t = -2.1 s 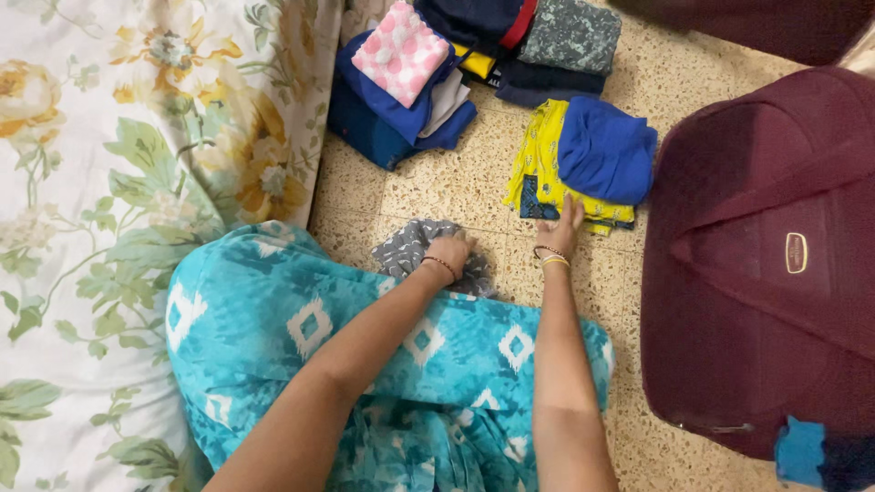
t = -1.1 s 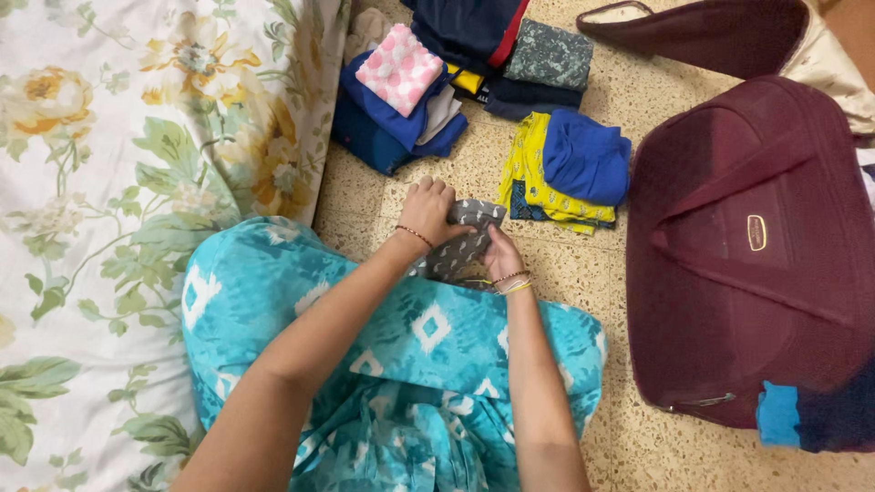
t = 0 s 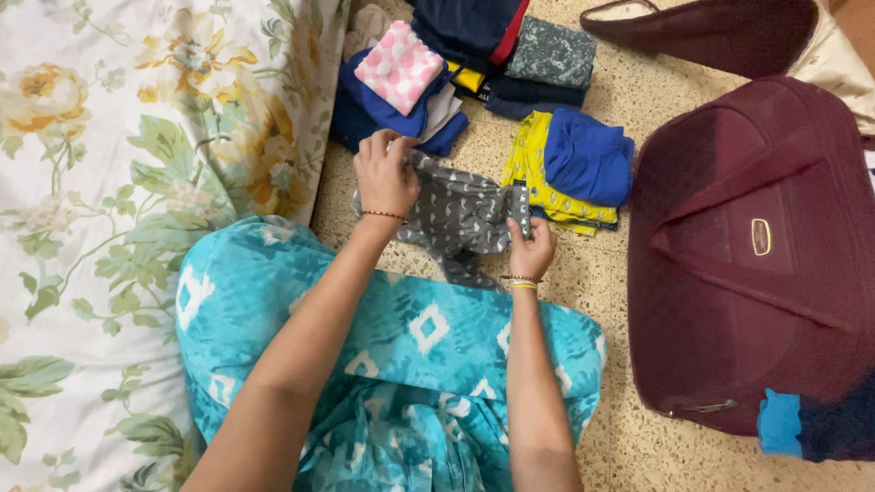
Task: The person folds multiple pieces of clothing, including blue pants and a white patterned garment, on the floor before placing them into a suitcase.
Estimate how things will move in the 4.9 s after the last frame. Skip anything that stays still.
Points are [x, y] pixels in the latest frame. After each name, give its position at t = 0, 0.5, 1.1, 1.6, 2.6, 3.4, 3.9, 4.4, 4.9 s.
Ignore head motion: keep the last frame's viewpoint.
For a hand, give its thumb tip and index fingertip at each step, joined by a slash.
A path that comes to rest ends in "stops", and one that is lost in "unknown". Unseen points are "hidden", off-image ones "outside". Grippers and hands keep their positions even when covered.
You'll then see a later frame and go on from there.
grey patterned baby pants: [455, 215] [410, 225] [456, 218] [467, 219] [411, 211] [405, 213] [415, 221] stops
left hand: [414, 171]/[417, 146] [470, 225]/[467, 220] [422, 155]/[419, 150] [427, 173]/[428, 162] [440, 217]/[434, 211] [449, 219]/[450, 207] [461, 221]/[460, 213] [474, 245]/[467, 225] [468, 234]/[471, 222]
right hand: [508, 222]/[520, 223] [477, 229]/[485, 222] [501, 222]/[508, 215] [537, 221]/[543, 222] [444, 266]/[450, 257] [451, 251]/[454, 243] [469, 235]/[477, 224] [474, 235]/[486, 213] [475, 229]/[479, 221]

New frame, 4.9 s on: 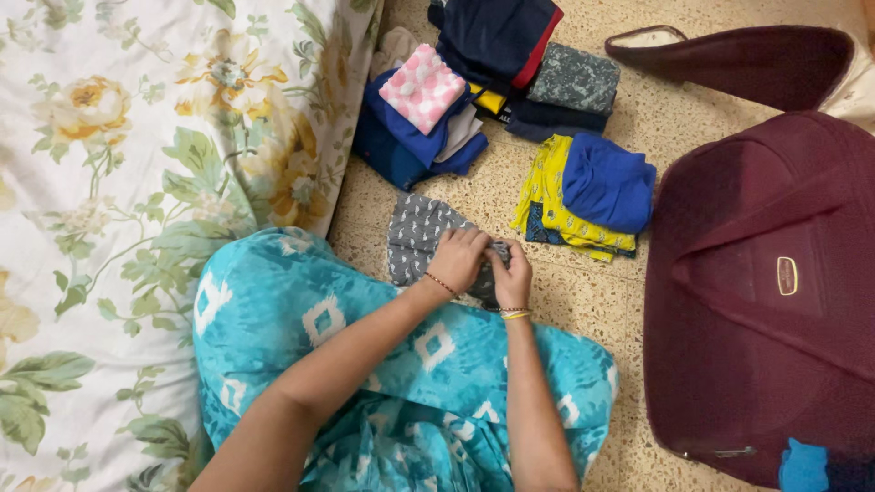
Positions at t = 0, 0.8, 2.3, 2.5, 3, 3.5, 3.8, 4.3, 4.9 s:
grey patterned baby pants: [427, 239] [467, 210] [465, 225] [478, 230] [504, 230] [505, 225] [528, 236] [475, 265] [472, 250]
left hand: [482, 256]/[486, 244] [449, 164]/[450, 145] [461, 176]/[470, 163] [473, 203]/[472, 171] [446, 179]/[434, 154] [448, 183]/[437, 175] [428, 178]/[432, 167] [408, 237]/[408, 233] [402, 257]/[398, 246]
right hand: [490, 251]/[494, 242] [517, 261]/[527, 238] [477, 264]/[492, 250] [500, 261]/[510, 257] [580, 275]/[580, 267] [614, 263]/[621, 258] [619, 257]/[625, 249] [525, 319]/[531, 306] [533, 237]/[538, 238]

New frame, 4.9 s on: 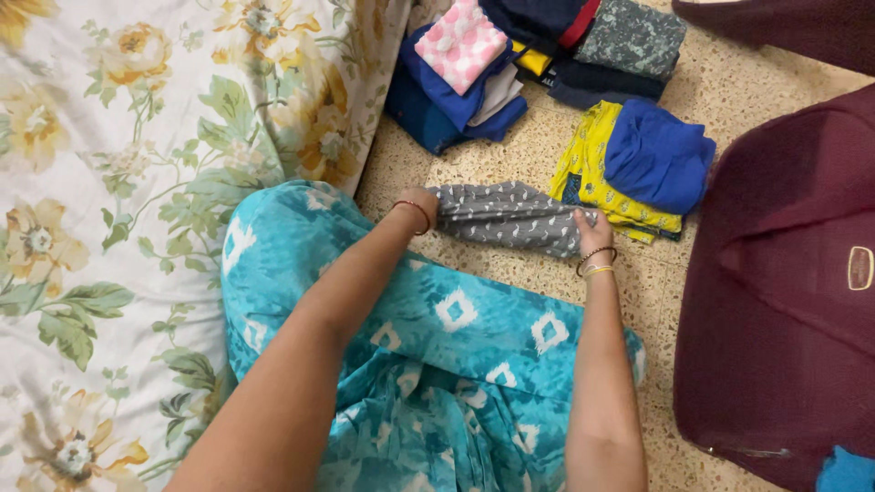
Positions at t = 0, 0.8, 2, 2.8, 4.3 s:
grey patterned baby pants: [506, 219] [494, 217] [504, 219] [505, 220] [487, 217]
left hand: [432, 223]/[429, 210] [429, 188]/[406, 188] [452, 187]/[433, 187] [442, 185]/[430, 189] [439, 199]/[436, 177]
right hand: [574, 207]/[579, 209] [557, 224]/[571, 221] [518, 206]/[536, 191] [499, 215]/[535, 195] [500, 220]/[536, 197]

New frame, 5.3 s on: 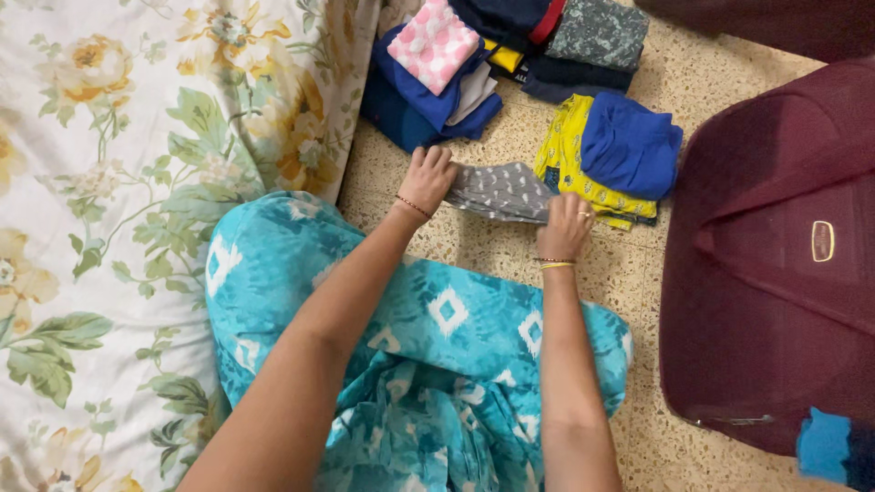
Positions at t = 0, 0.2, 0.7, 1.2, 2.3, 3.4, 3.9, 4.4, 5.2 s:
grey patterned baby pants: [498, 193] [481, 229] [472, 236] [473, 238] [481, 208] [505, 217] [508, 222] [514, 231] [504, 235]
left hand: [443, 182]/[446, 172] [427, 209]/[423, 200] [458, 265]/[462, 226] [458, 268]/[457, 235] [461, 177]/[429, 159] [489, 238]/[492, 196] [493, 224]/[496, 199] [501, 249]/[527, 225] [491, 227]/[478, 223]
right hand: [547, 219]/[547, 205] [512, 254]/[521, 237] [464, 227]/[472, 207] [504, 246]/[525, 214] [467, 235]/[488, 203] [537, 209]/[527, 224] [544, 211]/[515, 224] [563, 213]/[539, 218] [510, 221]/[522, 219]

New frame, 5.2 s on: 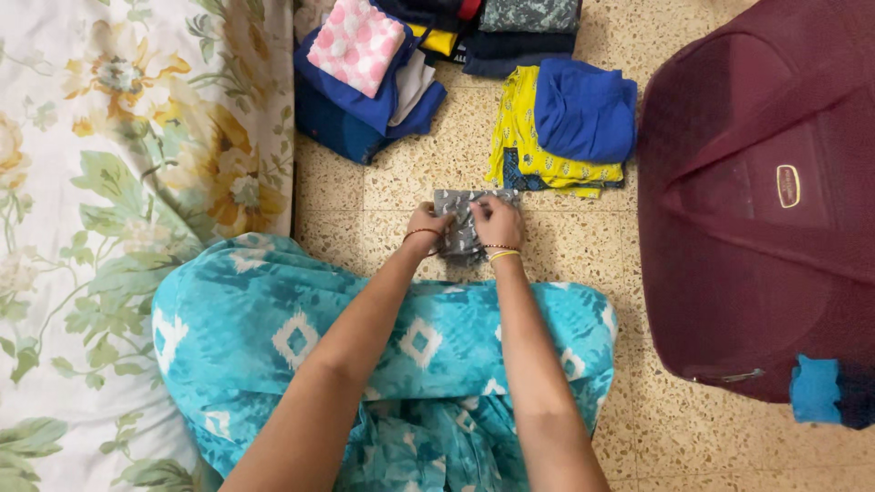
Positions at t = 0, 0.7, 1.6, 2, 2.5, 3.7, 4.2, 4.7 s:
grey patterned baby pants: [465, 223] [474, 216] [638, 39] [627, 100] stops
white patterned garment: hidden hidden hidden hidden outside [628, 210] [437, 208] [437, 220]
left hand: [452, 214]/[439, 211] [456, 201]/[469, 193] [455, 270]/[444, 202] [457, 270]/[446, 202] [454, 267]/[446, 199] [516, 250]/[514, 206] [455, 210]/[448, 191] [439, 192]/[441, 187]
right hand: [468, 206]/[481, 202] [454, 221]/[465, 204] [620, 106]/[619, 73] [703, 120]/[689, 102] outside [498, 205]/[511, 168] [474, 191]/[496, 124] [474, 183]/[499, 133]

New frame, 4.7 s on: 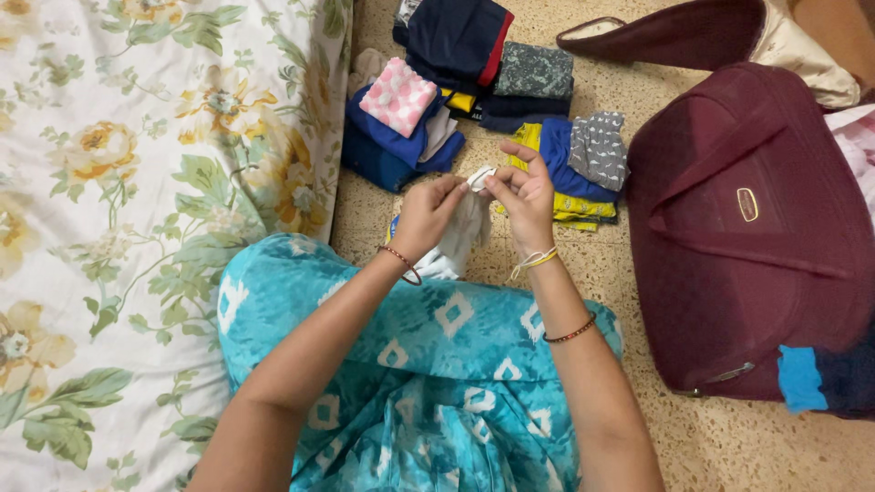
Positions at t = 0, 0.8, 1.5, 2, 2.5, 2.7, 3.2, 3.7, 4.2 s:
white patterned garment: [454, 232] [449, 208] [459, 221] [524, 245] [529, 218] [536, 230] [462, 215] [451, 218] [442, 227]
left hand: [463, 187]/[463, 188] [409, 160]/[420, 163] [549, 269]/[538, 265] [547, 355]/[569, 307] [509, 264]/[517, 257] [526, 294]/[534, 287] [428, 151]/[426, 143] [410, 168]/[408, 158] [425, 180]/[423, 161]
right hand: [488, 180]/[506, 147] [524, 196]/[538, 173] [461, 215]/[449, 206] [508, 182]/[497, 166] [519, 161]/[510, 136] [517, 165]/[509, 141] [463, 212]/[452, 197] [539, 173]/[525, 185] [471, 248]/[482, 231]

